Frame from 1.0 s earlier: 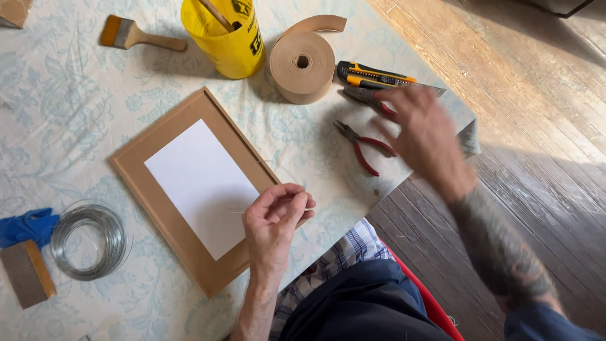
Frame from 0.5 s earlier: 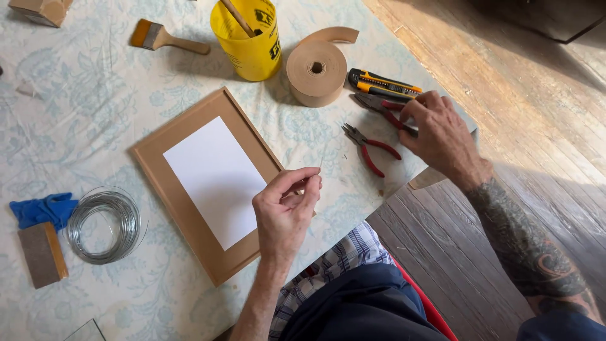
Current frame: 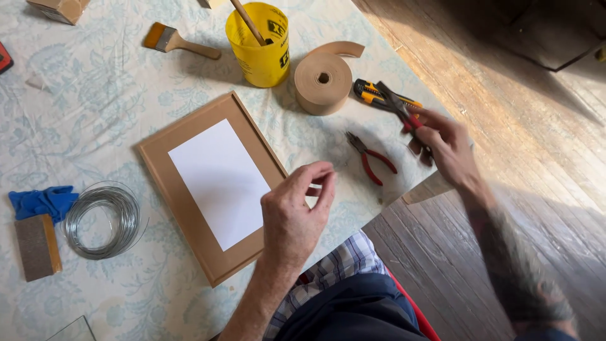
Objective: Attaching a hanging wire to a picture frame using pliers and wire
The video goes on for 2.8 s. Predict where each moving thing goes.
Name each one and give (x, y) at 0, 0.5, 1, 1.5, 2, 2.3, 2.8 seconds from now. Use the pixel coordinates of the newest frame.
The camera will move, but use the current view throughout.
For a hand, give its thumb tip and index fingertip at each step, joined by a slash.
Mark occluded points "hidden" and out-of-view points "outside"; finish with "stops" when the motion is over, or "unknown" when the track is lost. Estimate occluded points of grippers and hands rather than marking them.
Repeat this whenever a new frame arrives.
large red-handled pliers: (401, 111) (399, 135) (375, 153) (369, 146) (354, 146) (354, 149) (361, 163)
cut length of thin wire: (334, 180) (365, 164) (375, 163) (388, 175) (412, 171) (406, 170) (426, 190)
left hand: (332, 178)/(331, 171) (339, 182)/(340, 181) (329, 171)/(333, 169) (347, 171)/(347, 176) (348, 176)/(351, 178) (346, 177)/(349, 178) (355, 198)/(362, 191)
right hand: (416, 130)/(405, 108) (352, 174)/(362, 153) (369, 165)/(348, 163) (357, 132)/(346, 114) (339, 117)/(343, 111) (337, 117)/(340, 112) (320, 121)/(340, 128)

